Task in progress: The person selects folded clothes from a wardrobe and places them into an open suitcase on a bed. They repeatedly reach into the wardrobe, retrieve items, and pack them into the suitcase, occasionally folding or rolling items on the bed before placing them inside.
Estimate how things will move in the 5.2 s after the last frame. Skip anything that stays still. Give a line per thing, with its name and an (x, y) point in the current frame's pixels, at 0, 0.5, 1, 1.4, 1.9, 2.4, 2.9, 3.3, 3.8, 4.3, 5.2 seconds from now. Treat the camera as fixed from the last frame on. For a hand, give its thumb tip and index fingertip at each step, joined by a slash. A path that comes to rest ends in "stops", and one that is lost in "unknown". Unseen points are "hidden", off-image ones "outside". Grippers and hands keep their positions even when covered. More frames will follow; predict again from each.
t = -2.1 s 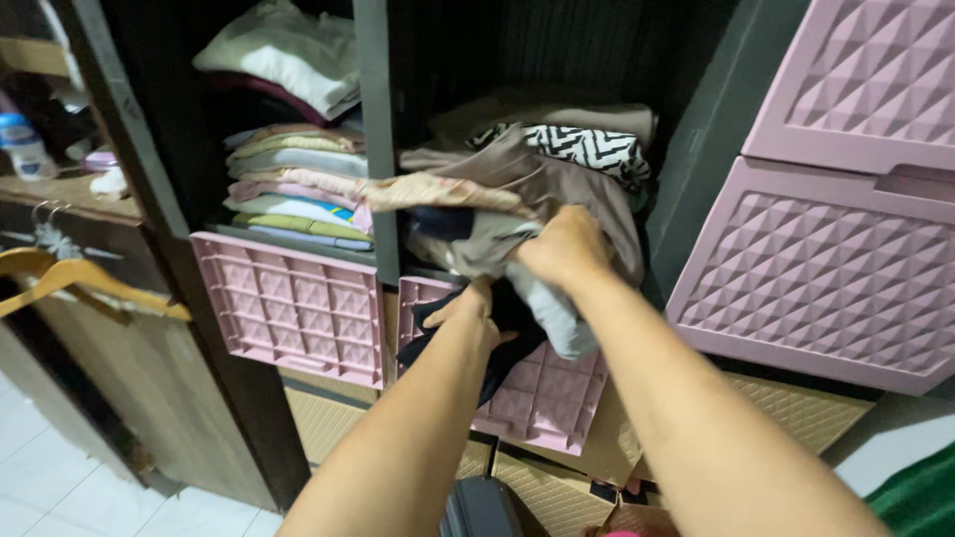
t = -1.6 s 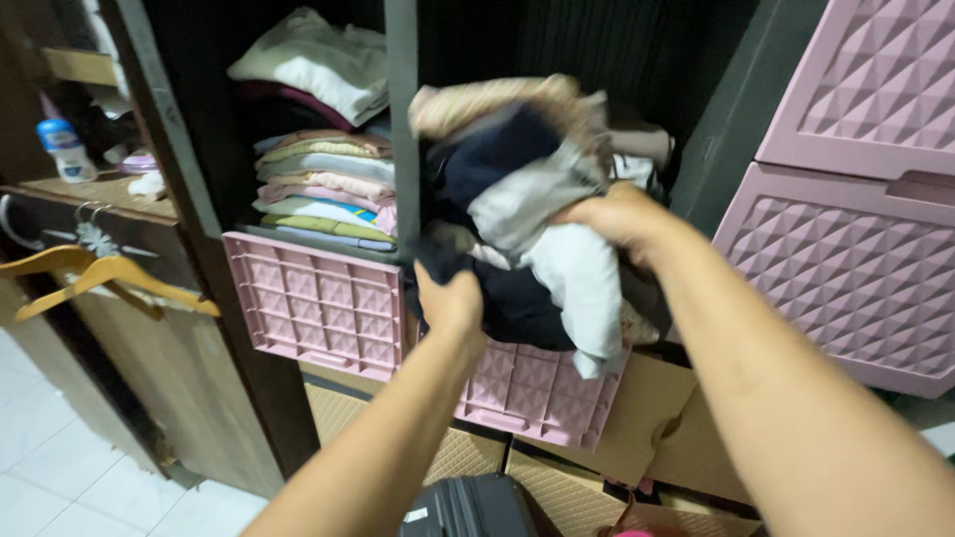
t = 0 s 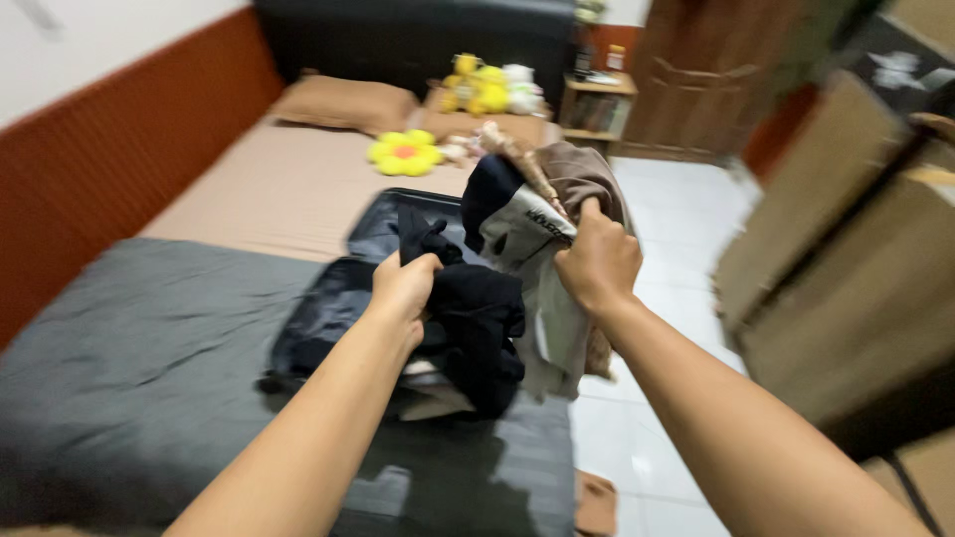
black garment: (470, 321) (427, 303) outside hidden hidden hidden hidden hidden hidden hidden hidden
cream floral garment: (522, 161) (445, 225) (373, 283) stops
light grey and navy shorts: (530, 261) (401, 278) stops
left hand: (441, 264)/(441, 257) (411, 258)/(409, 245) outside unknown
right hand: (574, 252)/(588, 227) (442, 263)/(442, 253) outside unknown

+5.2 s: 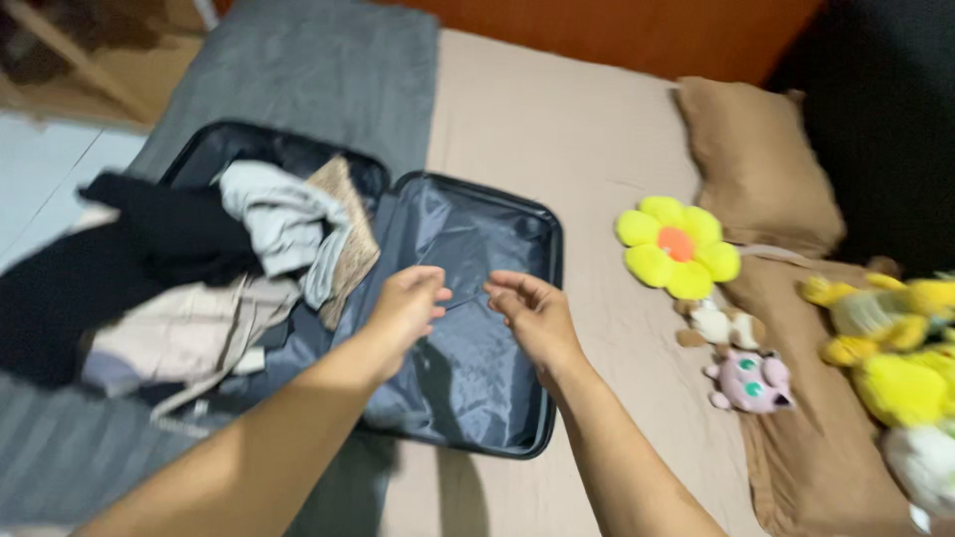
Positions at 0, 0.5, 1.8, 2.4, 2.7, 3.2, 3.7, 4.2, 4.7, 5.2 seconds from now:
cream floral garment: (349, 231) (349, 231) (405, 284) (637, 393) (629, 395) (627, 396) (626, 391) (627, 410) (629, 396) (618, 407)
left hand: (442, 268)/(450, 269) (358, 278)/(351, 261) (376, 349)/(390, 315) (621, 425)/(649, 410) (618, 432)/(633, 424) (614, 400)/(618, 388) (626, 425)/(632, 397) (601, 415)/(626, 397) (611, 394)/(617, 362) (632, 398)/(613, 371)
right hand: (497, 294)/(490, 278) (389, 306)/(395, 293) (418, 334)/(419, 319) (667, 429)/(666, 414) (658, 450)/(687, 429) (652, 407)/(659, 426) (634, 418)/(645, 403) (642, 443)/(642, 410) (633, 420)/(648, 398) (622, 421)/(614, 407)

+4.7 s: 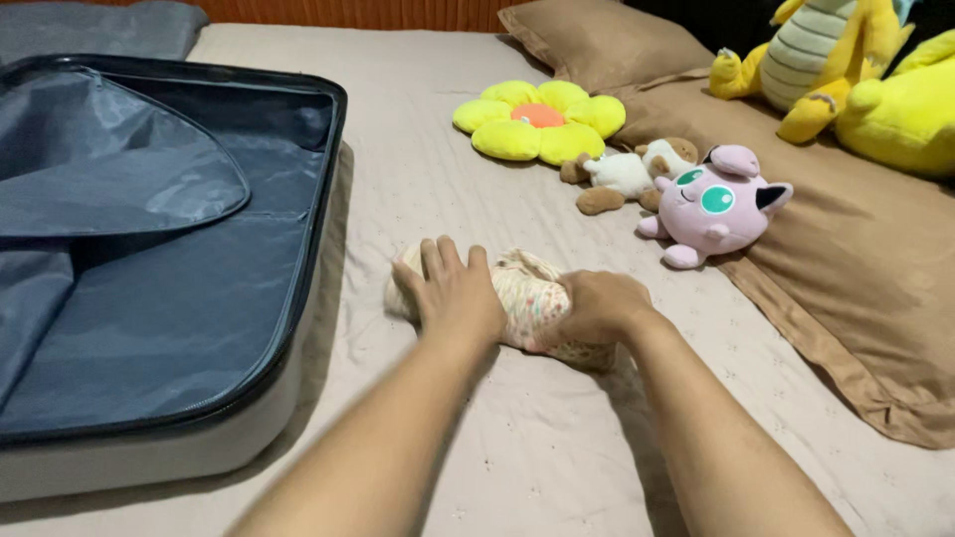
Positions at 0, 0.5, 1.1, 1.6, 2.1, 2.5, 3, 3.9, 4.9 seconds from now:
cream floral garment: (515, 306) (471, 302) (275, 218) (261, 331) (229, 323) (211, 309) stops
light grey and navy shorts: outside outside outside outside outside outside outside outside (564, 285)
left hand: (485, 320)/(479, 260) (496, 275)/(461, 259) (268, 118)/(314, 154) (279, 317)/(289, 333) (251, 356)/(279, 328) outside outside outside (616, 389)/(619, 285)
right hand: (540, 352)/(561, 312) (493, 335)/(487, 332) (271, 221)/(280, 221) (254, 339)/(285, 366) (236, 323)/(267, 273) (129, 279)/(167, 224) outside outside (633, 360)/(621, 321)

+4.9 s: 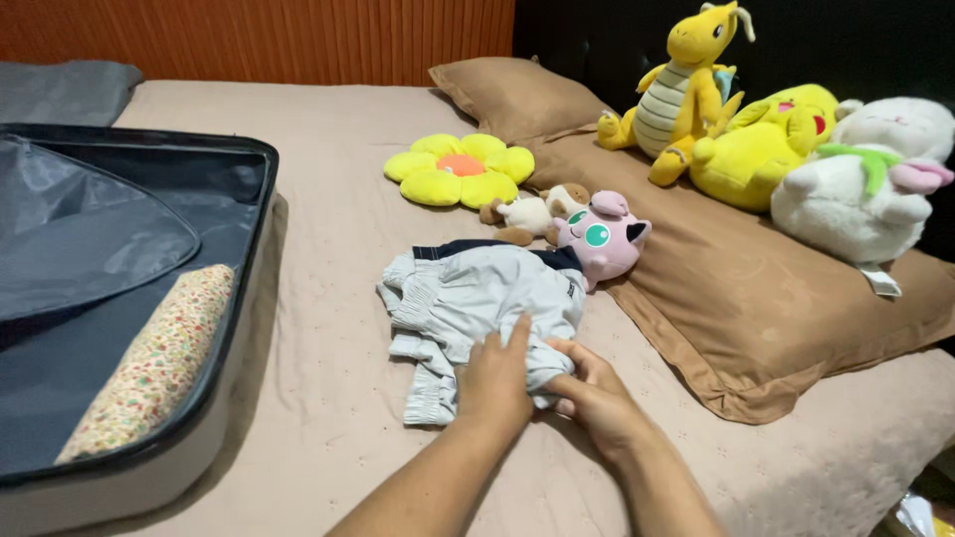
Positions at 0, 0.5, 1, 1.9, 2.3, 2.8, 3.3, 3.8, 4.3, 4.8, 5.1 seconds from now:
light grey and navy shorts: (485, 316) (456, 364) (455, 290) (443, 336) (444, 352) (444, 355) (439, 360) (453, 374) (435, 385) (350, 312) (51, 219)
left hand: (528, 404)/(526, 314) (429, 389)/(461, 341) (414, 251)/(443, 249) (423, 400)/(422, 342) (414, 373)/(403, 378) (435, 370)/(426, 357) (424, 351)/(416, 360) (443, 331)/(427, 354) (386, 419)/(383, 357) (235, 264)/(230, 174) (28, 142)/outside
right hand: (540, 377)/(532, 345) (531, 377)/(525, 344) (517, 284)/(518, 241) (513, 401)/(492, 367) (481, 376)/(487, 356) (449, 361)/(475, 377) (423, 420)/(457, 378) (436, 403)/(455, 344) (455, 430)/(455, 367) (356, 325)/(358, 308) (32, 217)/(76, 221)

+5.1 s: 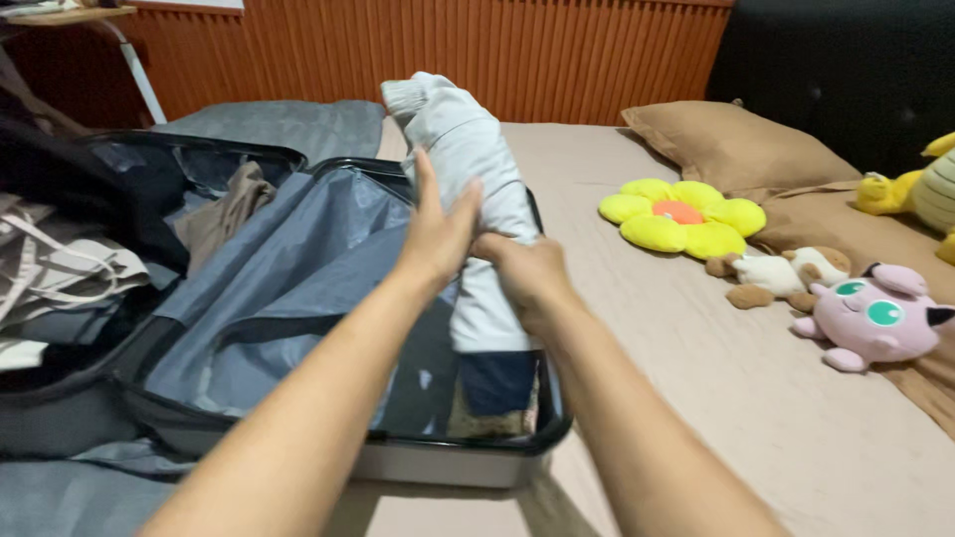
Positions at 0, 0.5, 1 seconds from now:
light grey and navy shorts: (480, 246) (448, 361) (443, 372)
left hand: (482, 191)/(423, 146) (461, 328)/(439, 312) (449, 350)/(459, 330)
right hand: (479, 245)/(483, 248) (433, 360)/(483, 358) (418, 381)/(439, 316)

